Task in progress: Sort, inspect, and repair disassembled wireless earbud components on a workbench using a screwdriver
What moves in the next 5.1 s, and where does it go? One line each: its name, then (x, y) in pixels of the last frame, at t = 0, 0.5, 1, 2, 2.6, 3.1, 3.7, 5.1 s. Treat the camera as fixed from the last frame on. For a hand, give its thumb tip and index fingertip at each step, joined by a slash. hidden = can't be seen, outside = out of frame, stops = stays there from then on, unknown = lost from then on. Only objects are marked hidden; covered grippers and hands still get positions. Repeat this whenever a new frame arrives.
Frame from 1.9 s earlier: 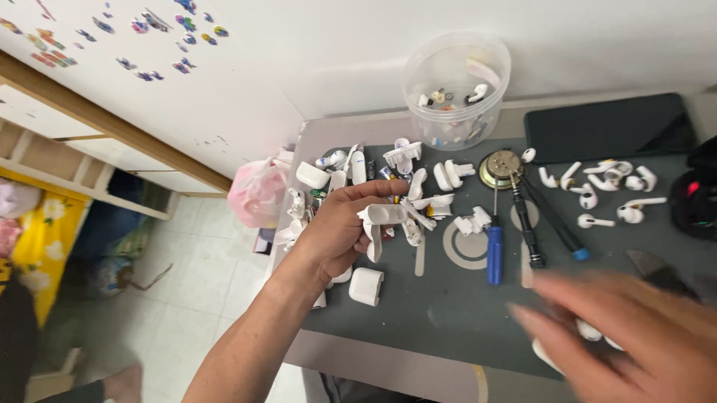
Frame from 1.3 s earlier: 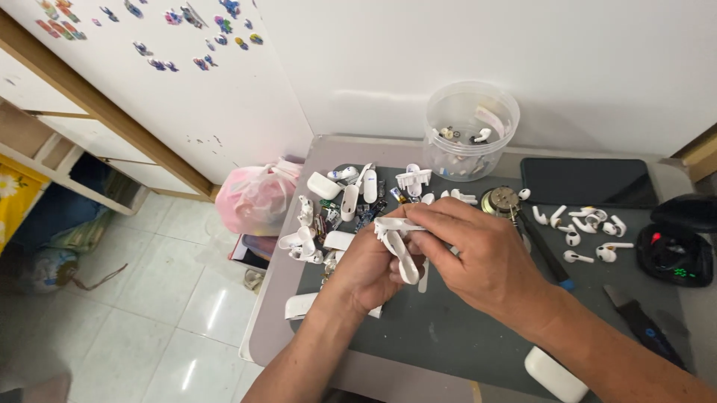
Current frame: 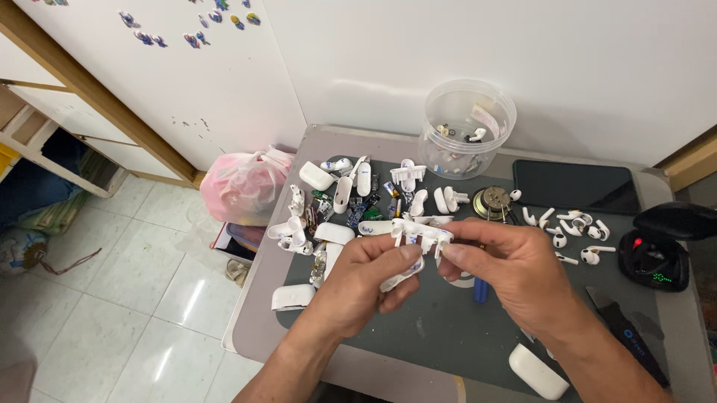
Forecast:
white pronged plastic case insert: (422, 233) (436, 241) (421, 315) (414, 288) stops
white oval lid liner with blue mark: (401, 275) (424, 266) (411, 242) (394, 209) stops
left hand: (418, 248)/(429, 262) (428, 267)/(432, 270) (382, 215)/(391, 190) (305, 259)/(306, 235) (353, 254)/(358, 245) (412, 240)/(414, 241) (292, 257)/(293, 222) (328, 290)/(314, 271)
right hand: (450, 251)/(436, 230) (460, 268)/(459, 245) (436, 336)/(432, 328) (434, 328)/(436, 306) (429, 361)/(425, 347) (434, 366)/(424, 363) outside/(422, 376) (446, 389)/(430, 363)

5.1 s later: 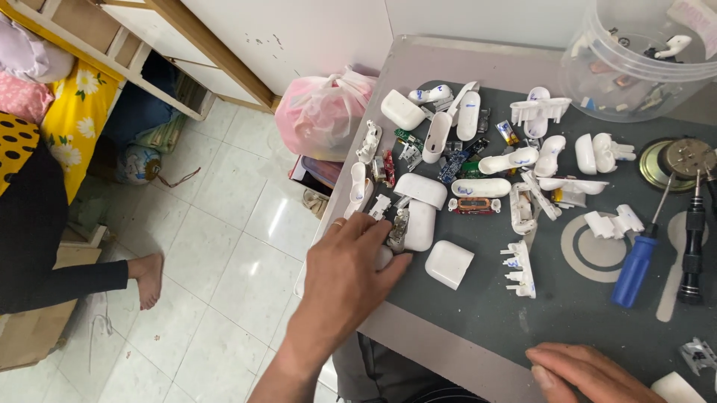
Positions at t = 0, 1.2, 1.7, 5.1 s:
oval white part with circuit board: (398, 229) (407, 237) (622, 340) (622, 340)
left hand: (407, 256)/(391, 232) (405, 249)/(405, 235) (369, 232)/(356, 202) (405, 215)/(411, 191)

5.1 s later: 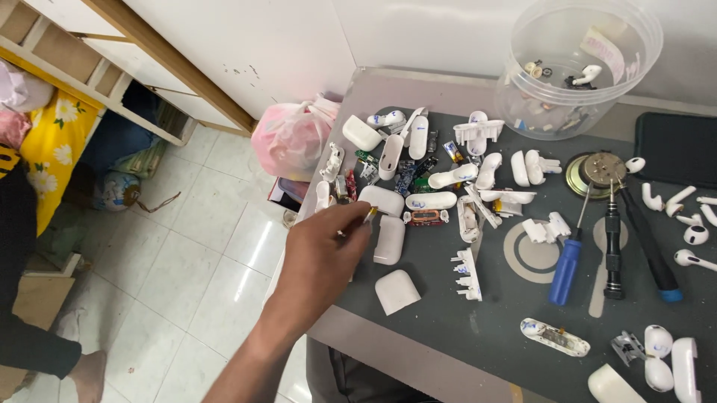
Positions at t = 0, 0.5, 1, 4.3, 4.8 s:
oval white part with circuit board: (555, 337) (555, 337) (555, 337) (575, 334) (581, 326)
small silver battery with yellow tape: (370, 214) (408, 243) (490, 306) hidden hidden
left hand: (364, 229)/(369, 206) (405, 264)/(404, 232) (484, 319)/(494, 302) (563, 326)/(565, 329) (579, 324)/(597, 320)

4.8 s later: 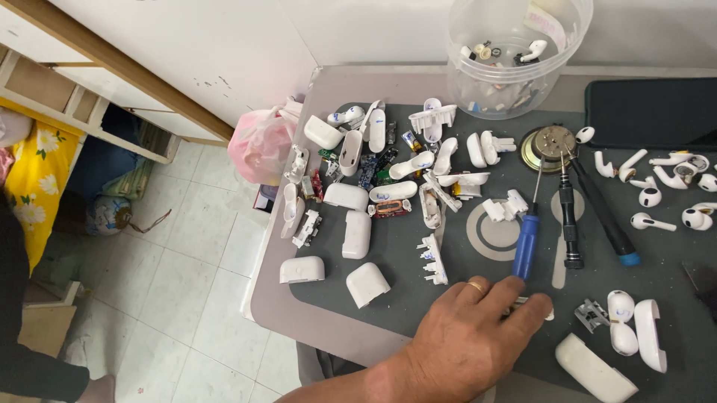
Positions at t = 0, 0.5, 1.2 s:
left hand: (528, 306)/(543, 301) (503, 312)/(519, 288) (495, 304)/(507, 268)

